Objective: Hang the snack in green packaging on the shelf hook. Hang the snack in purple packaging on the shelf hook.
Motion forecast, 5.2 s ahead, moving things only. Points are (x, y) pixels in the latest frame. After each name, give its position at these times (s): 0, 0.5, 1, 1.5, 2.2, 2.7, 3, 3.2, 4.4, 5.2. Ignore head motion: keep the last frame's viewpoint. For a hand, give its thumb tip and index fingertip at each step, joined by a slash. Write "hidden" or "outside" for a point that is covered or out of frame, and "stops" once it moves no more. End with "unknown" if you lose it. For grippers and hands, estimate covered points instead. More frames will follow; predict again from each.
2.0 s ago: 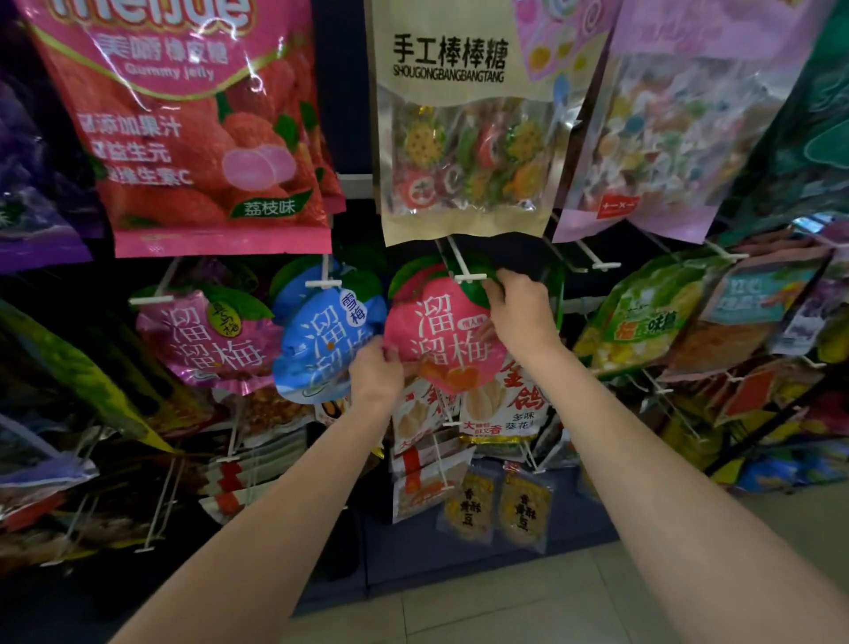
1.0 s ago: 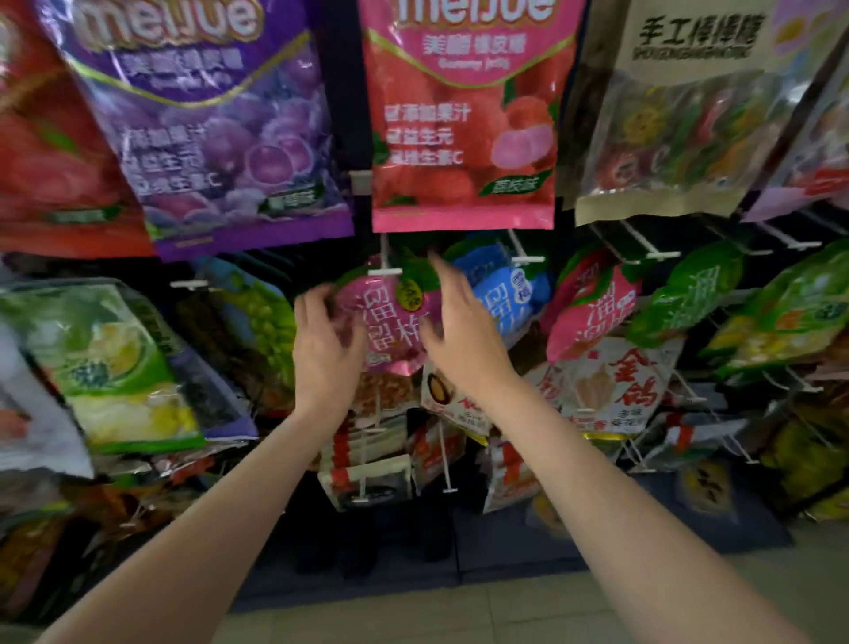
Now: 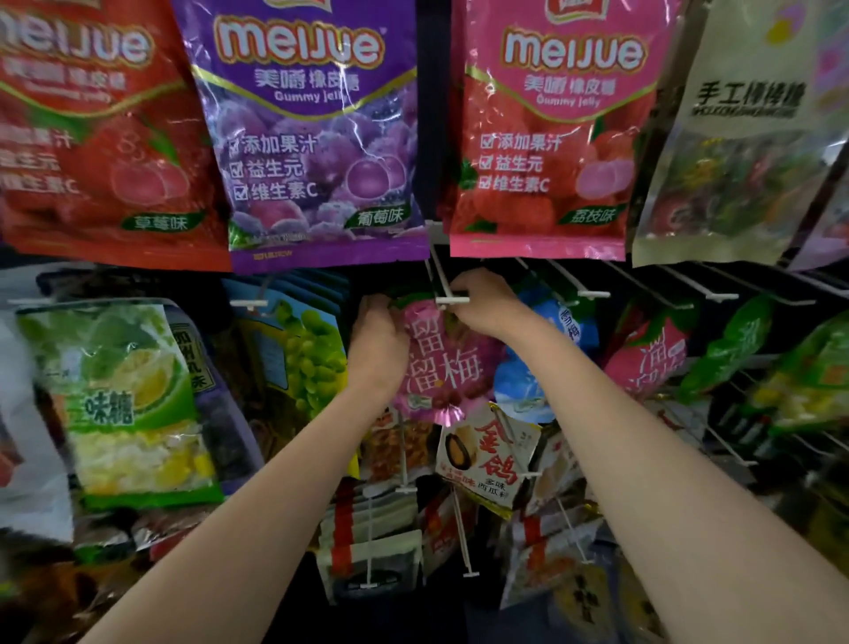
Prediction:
blue and yellow packet with green grapes: (302, 359) (302, 359) (305, 375) (302, 365) (309, 394) (281, 402) (298, 376) (295, 372) (295, 407) (295, 407)
green durian candy bag: (119, 405) (119, 405) (119, 405) (119, 405) (119, 405) (119, 405) (119, 405) (135, 408) (561, 412) outside
left hand: (385, 309)/(386, 307) (399, 340)/(397, 318) (236, 367)/(234, 329) (235, 362)/(232, 320) (244, 320)/(227, 265) (214, 383)/(231, 346) (135, 389)/(170, 366) (67, 397)/(104, 365) (539, 297)/(535, 284) outside
right hand: (452, 300)/(441, 297) (483, 323)/(473, 304) (303, 315)/(325, 268) (315, 315)/(331, 309) (318, 318)/(328, 307) (297, 356)/(287, 319) (253, 420)/(252, 385) (216, 367)/(235, 347) (603, 275)/(594, 284) outside

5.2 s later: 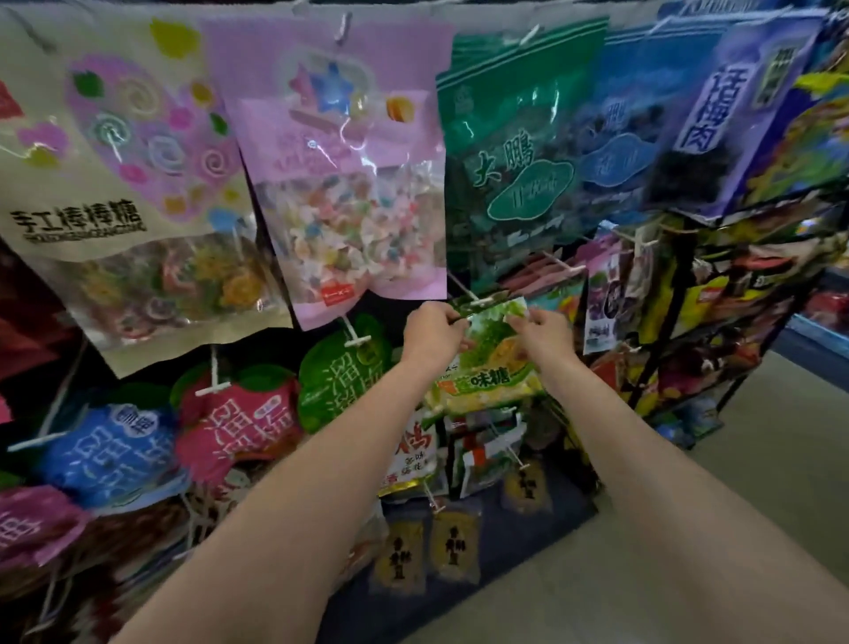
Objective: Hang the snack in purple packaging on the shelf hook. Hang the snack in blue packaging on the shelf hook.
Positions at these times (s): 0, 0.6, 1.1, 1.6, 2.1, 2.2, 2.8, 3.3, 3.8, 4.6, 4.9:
green durian candy bag: (486, 359) (469, 363) (461, 363) stops
left hand: (465, 320)/(465, 327) (443, 330)/(439, 302) (158, 482)/(185, 449) outside outside outside outside outside outside outside outside
right hand: (510, 312)/(515, 311) (512, 313)/(536, 307) (201, 468)/(193, 475) outside outside outside outside outside outside outside outside

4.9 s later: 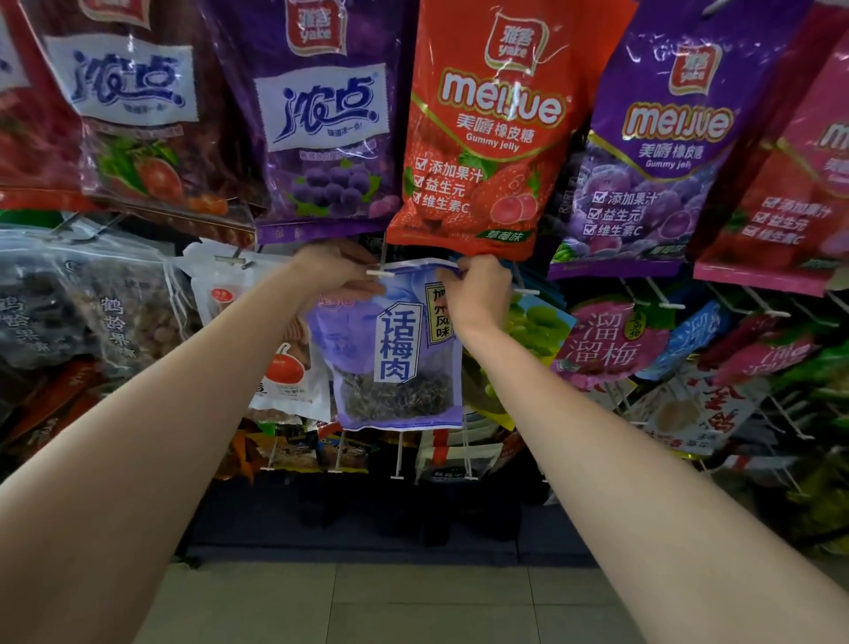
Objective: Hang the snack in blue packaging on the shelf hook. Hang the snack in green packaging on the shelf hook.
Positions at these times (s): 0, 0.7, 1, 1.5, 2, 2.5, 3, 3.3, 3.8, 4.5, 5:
purple dried plum packet: (393, 345) (406, 345) (431, 376) outside outside outside outside outside outside hidden hidden
left hand: (367, 275)/(377, 266) (356, 282)/(359, 262) (420, 300)/(405, 283) outside outside outside outside outside outside outside (429, 436)/(402, 386)
right hand: (438, 265)/(442, 275) (461, 291)/(442, 240) (465, 298)/(445, 271) outside outside outside outside outside outside outside (519, 371)/(495, 323)

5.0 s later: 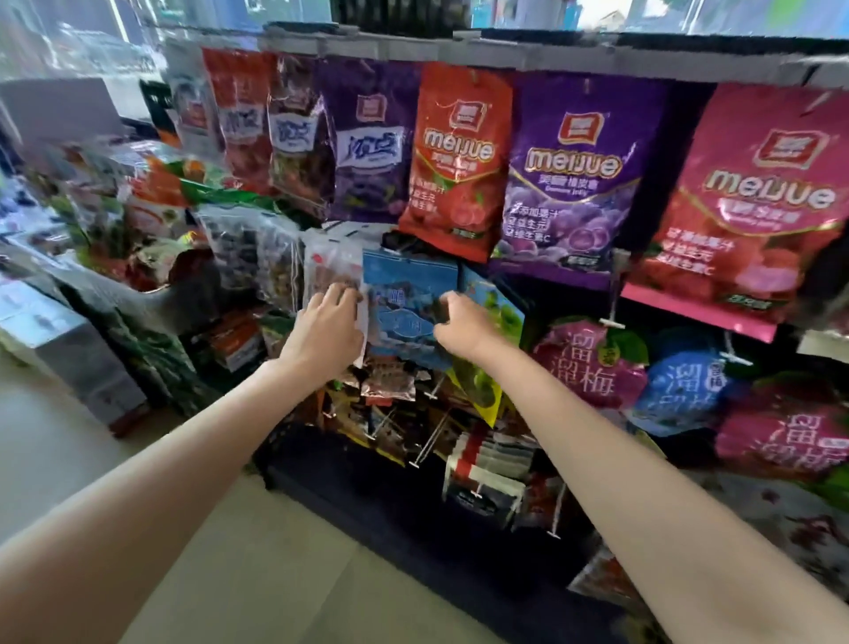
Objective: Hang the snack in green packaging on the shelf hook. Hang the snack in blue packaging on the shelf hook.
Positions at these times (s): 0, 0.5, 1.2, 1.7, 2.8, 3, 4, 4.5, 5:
blue dried apricot packet: (409, 308) (401, 303) (396, 305) (407, 325) outside outside outside outside outside
left hand: (351, 324)/(351, 295) (354, 292)/(369, 264) (339, 266)/(357, 255) (398, 259)/(412, 250) outside unknown
right hand: (437, 320)/(442, 293) (425, 295)/(434, 245) (419, 263)/(418, 263) (421, 267)/(424, 268) unknown

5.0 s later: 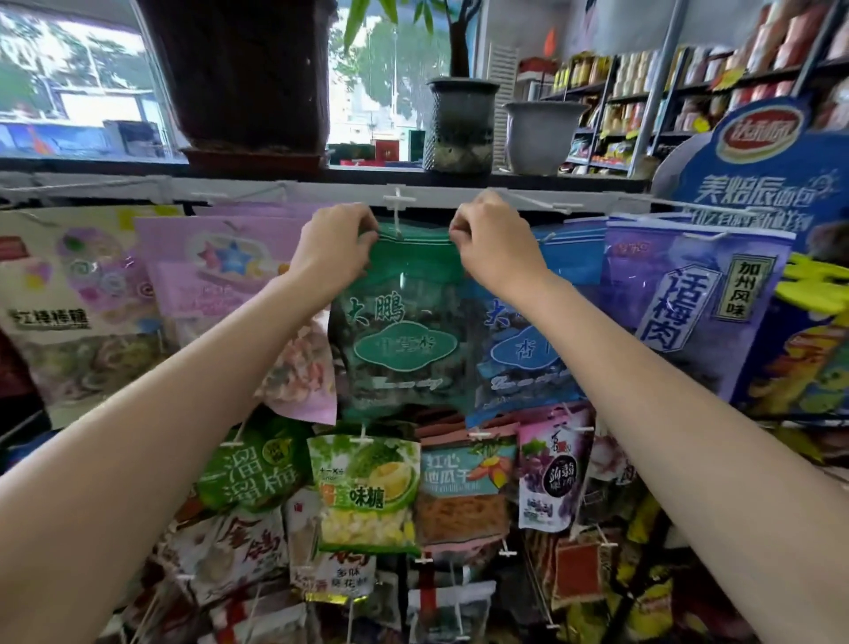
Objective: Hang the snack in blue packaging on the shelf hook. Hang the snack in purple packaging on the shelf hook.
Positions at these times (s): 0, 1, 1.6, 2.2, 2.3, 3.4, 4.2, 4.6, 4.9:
purple dried plum packet: (687, 305) (687, 305) (687, 305) (652, 330) (650, 329) (620, 325) (655, 324) stops
left hand: (373, 228)/(375, 231) (446, 251)/(458, 229) (500, 221)/(501, 203) (650, 236)/(648, 218) (653, 222)/(641, 216) (632, 213)/(620, 213) (633, 343)/(647, 313) (451, 407)/(462, 357) (136, 544)/(162, 485)
right hand: (458, 221)/(456, 230) (588, 189)/(560, 172) (578, 224)/(560, 226) (732, 237)/(723, 224) (728, 222)/(720, 220) (679, 214)/(664, 222) (759, 266)/(770, 228) (550, 350)/(555, 328) (207, 454)/(180, 462)

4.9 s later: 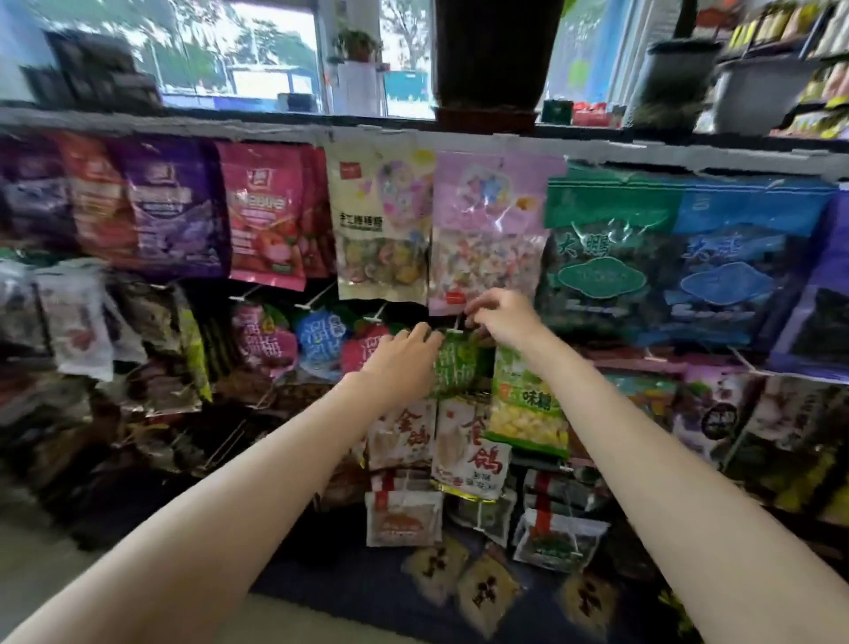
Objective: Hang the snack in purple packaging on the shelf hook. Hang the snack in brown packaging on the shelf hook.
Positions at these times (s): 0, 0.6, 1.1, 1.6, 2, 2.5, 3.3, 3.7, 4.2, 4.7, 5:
brown peanut packet: hidden (142, 309) (142, 309) (159, 321) (169, 317) (195, 316) (222, 370) (109, 577) stops
left hand: (429, 363)/(437, 334) (158, 329)/(163, 316) (68, 313)/(72, 288) (102, 288)/(113, 271) (127, 280)/(133, 260) (131, 285)/(136, 264) (81, 280)/(103, 281) (93, 307)/(107, 298) (104, 347)/(124, 338) (133, 483)/(154, 479) (166, 558)/(187, 553)
right hand: (478, 313)/(466, 314) (183, 317)/(195, 310) (99, 312)/(112, 275) (115, 290)/(141, 280) (137, 284)/(153, 271) (143, 274)/(158, 256) (116, 280)/(128, 281) (126, 279)/(137, 278) (82, 311)/(88, 319) (155, 492)/(149, 496) (194, 585)/(200, 574)

